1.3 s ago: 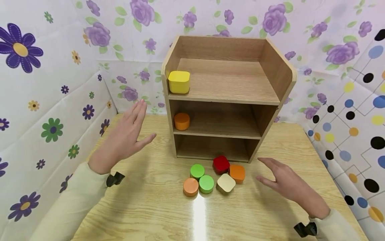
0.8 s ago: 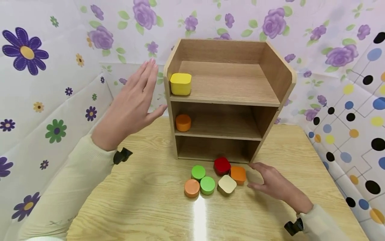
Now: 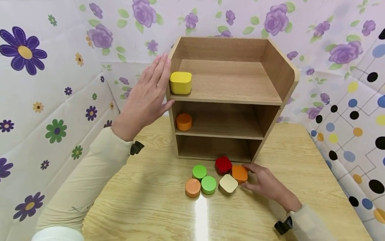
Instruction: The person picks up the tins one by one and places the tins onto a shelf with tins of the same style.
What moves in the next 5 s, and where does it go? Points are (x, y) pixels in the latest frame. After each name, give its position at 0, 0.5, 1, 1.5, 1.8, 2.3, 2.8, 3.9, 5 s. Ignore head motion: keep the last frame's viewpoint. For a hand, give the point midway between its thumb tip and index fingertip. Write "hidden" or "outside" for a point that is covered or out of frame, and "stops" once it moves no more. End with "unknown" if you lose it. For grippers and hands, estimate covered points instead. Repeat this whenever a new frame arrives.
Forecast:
orange square tin: (239, 174) (240, 175) (242, 173) (242, 169) (238, 166) (230, 154) (221, 135) (208, 81) (205, 85)
right hand: (238, 174) (237, 175) (239, 173) (240, 169) (236, 166) (229, 155) (221, 136) (211, 83) (207, 85)

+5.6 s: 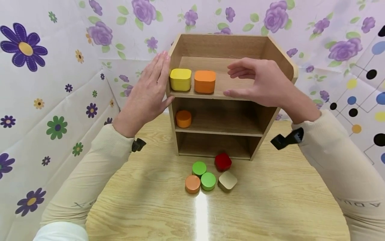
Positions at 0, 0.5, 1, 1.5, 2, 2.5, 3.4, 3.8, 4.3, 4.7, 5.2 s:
gold square tin: (227, 181) (227, 181) (227, 181) (227, 181) (227, 181) (227, 182) (230, 182) (230, 179) (232, 170) (234, 161) (236, 144)
right hand: (224, 83) (233, 119) (234, 151) (231, 171) (229, 179) (224, 182) (227, 181) (226, 178) (229, 170) (231, 161) (233, 144)

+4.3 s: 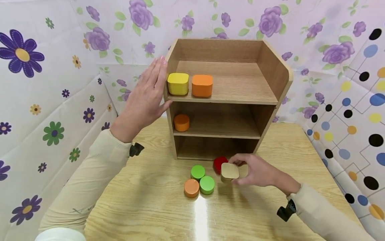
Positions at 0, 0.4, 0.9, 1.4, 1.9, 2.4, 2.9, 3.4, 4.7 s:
gold square tin: (230, 173) (232, 163) (233, 147) (235, 126) (236, 103) (233, 86) (230, 84) (228, 87) (228, 87)
right hand: (227, 173) (230, 163) (230, 147) (233, 126) (234, 103) (231, 88) (228, 85) (226, 87) (249, 103)

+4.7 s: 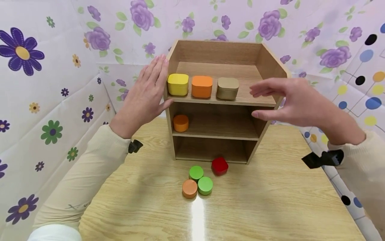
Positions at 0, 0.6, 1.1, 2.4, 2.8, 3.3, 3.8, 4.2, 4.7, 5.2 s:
red square tin: (220, 166) (220, 166) (220, 166) (221, 167) (222, 170) (226, 173) (231, 173) (240, 163) (250, 142) (258, 115)
right hand: (248, 105) (238, 147) (225, 161) (217, 166) (217, 169) (221, 171) (226, 172) (234, 163) (244, 142) (254, 116)

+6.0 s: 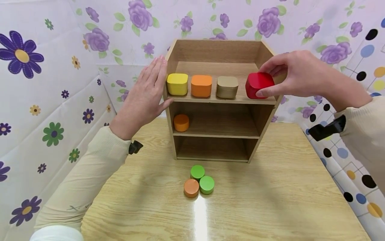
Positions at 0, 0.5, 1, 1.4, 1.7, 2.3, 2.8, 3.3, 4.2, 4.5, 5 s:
right hand: (256, 85) (253, 85) (251, 87) (251, 87) (252, 86) (258, 84) (241, 120) (225, 145) (209, 175) (206, 181) (204, 183)

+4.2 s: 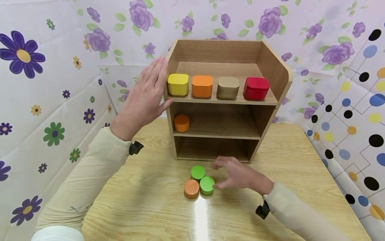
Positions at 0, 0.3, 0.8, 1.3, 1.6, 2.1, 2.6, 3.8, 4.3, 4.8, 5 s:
light green round tin: (207, 185) (207, 185) (207, 185) (207, 185) (207, 186) (209, 184) (210, 173) (204, 132) (203, 124) stops
right hand: (209, 176) (207, 182) (204, 184) (204, 183) (204, 184) (206, 182) (207, 173) (203, 132) (201, 124) stops

